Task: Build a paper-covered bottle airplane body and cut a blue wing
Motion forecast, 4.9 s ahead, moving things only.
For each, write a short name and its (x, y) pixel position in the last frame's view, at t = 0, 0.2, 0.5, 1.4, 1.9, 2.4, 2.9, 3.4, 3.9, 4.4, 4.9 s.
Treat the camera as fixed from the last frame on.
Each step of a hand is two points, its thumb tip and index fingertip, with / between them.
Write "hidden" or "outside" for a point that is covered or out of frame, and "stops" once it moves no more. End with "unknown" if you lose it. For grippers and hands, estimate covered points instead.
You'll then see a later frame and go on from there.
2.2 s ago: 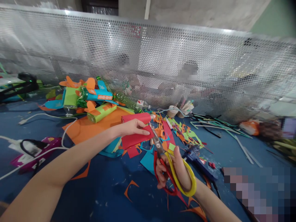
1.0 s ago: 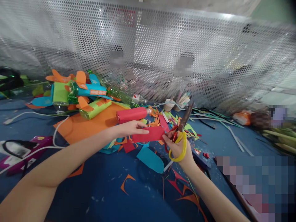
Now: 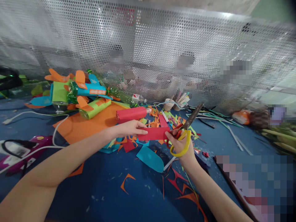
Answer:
red and yellow scissors: (183, 131) (180, 133) (176, 135) (164, 143) (164, 143) (164, 143) (163, 143) (163, 143) (165, 140) (165, 134) (167, 136)
red paper strip: (154, 134) (152, 120) (146, 108) (150, 120) (150, 120) (149, 120) (149, 119) (146, 121) (145, 125) (148, 132) (153, 135)
left hand: (149, 133)/(151, 134) (146, 122)/(148, 123) (141, 112)/(144, 111) (148, 121)/(150, 122) (148, 121)/(150, 122) (148, 121)/(151, 121) (149, 121)/(151, 121) (148, 120)/(150, 122) (147, 124)/(148, 125) (149, 131)/(152, 130) (152, 137)/(152, 133)

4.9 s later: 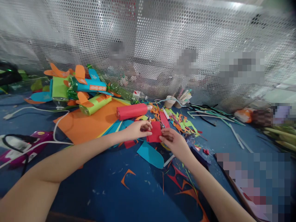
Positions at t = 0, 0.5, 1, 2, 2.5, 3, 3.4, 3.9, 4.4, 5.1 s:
red paper strip: (154, 132) (148, 147) (146, 145) stops
left hand: (152, 134)/(153, 129) (149, 152)/(150, 145) (143, 150)/(147, 146) (141, 149)/(145, 150) (141, 150)/(143, 151) (143, 150)/(143, 151) (143, 148)/(141, 149) (142, 147)/(142, 147) (142, 149)/(144, 150) (142, 148)/(144, 150)
right hand: (159, 137)/(160, 133) (156, 145)/(152, 143) (153, 150)/(148, 147) (150, 150)/(149, 151) (152, 149)/(149, 150) (148, 151)/(147, 153) (150, 150)/(150, 153) (150, 150)/(150, 153) (152, 150)/(149, 151) (149, 149)/(148, 153)

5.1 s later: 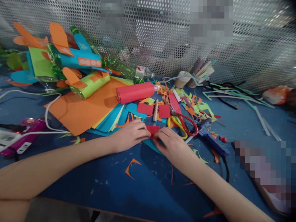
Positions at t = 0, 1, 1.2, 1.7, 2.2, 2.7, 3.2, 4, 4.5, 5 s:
right hand: (156, 138)/(155, 142) (159, 138)/(157, 138) (158, 139)/(156, 141) (158, 138)/(158, 141) (164, 136)/(160, 136) (160, 139)/(157, 142) (158, 140)/(156, 142) (159, 137)/(157, 139) (160, 138)/(156, 139) (158, 136)/(156, 137)

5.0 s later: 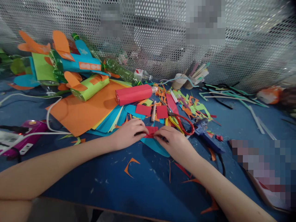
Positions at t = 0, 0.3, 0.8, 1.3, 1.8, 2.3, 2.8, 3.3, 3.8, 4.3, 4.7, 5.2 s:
red paper strip: (151, 132) (151, 132) (152, 131) (151, 132) (152, 132) (152, 132) (153, 132) (152, 132) (152, 132) (156, 124) (167, 116) (163, 121)
left hand: (147, 134)/(149, 135) (146, 133)/(148, 134) (146, 136)/(149, 137) (147, 138)/(150, 136) (149, 135)/(151, 132) (150, 135)/(150, 134) (149, 136)/(151, 136) (149, 133)/(149, 133) (143, 137)/(151, 134) (154, 123)/(156, 123) (167, 115)/(167, 114) (165, 119)/(164, 118)
right hand: (156, 136)/(154, 137) (156, 135)/(155, 137) (157, 137)/(156, 140) (159, 135)/(157, 138) (159, 136)/(156, 137) (158, 136)/(155, 137) (158, 137)/(155, 139) (159, 133)/(155, 131) (156, 138)/(155, 139) (158, 131)/(158, 132) (168, 123)/(166, 124) (165, 125)/(161, 127)

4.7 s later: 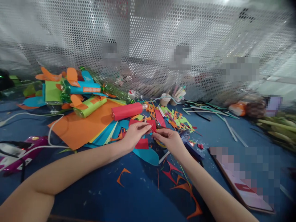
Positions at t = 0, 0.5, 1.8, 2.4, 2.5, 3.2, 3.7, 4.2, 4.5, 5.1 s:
red paper strip: (152, 128) (150, 133) (149, 132) (143, 132) (143, 131) (143, 131) (143, 130) (144, 131) stops
blue hot glue gun: (191, 146) (191, 146) (191, 146) (185, 139) (185, 141) (189, 119) (165, 130) (164, 131) stops
left hand: (152, 127)/(152, 126) (151, 130)/(151, 130) (150, 130)/(149, 129) (143, 127)/(143, 128) (144, 127)/(143, 128) (144, 127)/(144, 128) (143, 126)/(143, 127) (144, 128)/(144, 127) stops
right hand: (153, 133)/(153, 135) (152, 135)/(150, 138) (151, 138)/(149, 138) (186, 143)/(188, 142) (188, 147)/(188, 145) (182, 125)/(188, 121) (157, 132)/(158, 141) (156, 133)/(158, 141) (156, 133)/(160, 143) (156, 134)/(158, 140)

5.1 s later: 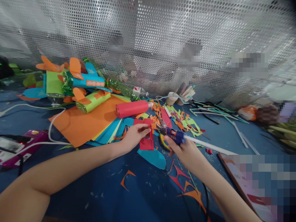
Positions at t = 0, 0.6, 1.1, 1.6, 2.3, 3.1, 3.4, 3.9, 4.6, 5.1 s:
red paper strip: (151, 133) (150, 132) (150, 132) (149, 126) (150, 126) (150, 127) (154, 130) (158, 134) (159, 135) (157, 136)
blue hot glue gun: (174, 135) (174, 136) (174, 136) (174, 138) (174, 139) (185, 140) (196, 138) stops
left hand: (152, 130)/(152, 128) (151, 129)/(151, 128) (151, 128)/(150, 127) (149, 126)/(149, 125) (149, 125)/(149, 125) (149, 125)/(148, 125) (154, 128)/(152, 127) (157, 132)/(157, 130) (158, 132)/(157, 131) (156, 133)/(160, 129)
right hand: (165, 137)/(166, 142) (165, 139)/(165, 141) (166, 138)/(165, 142) (165, 142)/(164, 145) (167, 143)/(164, 146) (186, 151)/(186, 144) (170, 137)/(168, 135) (162, 141)/(159, 140) stops

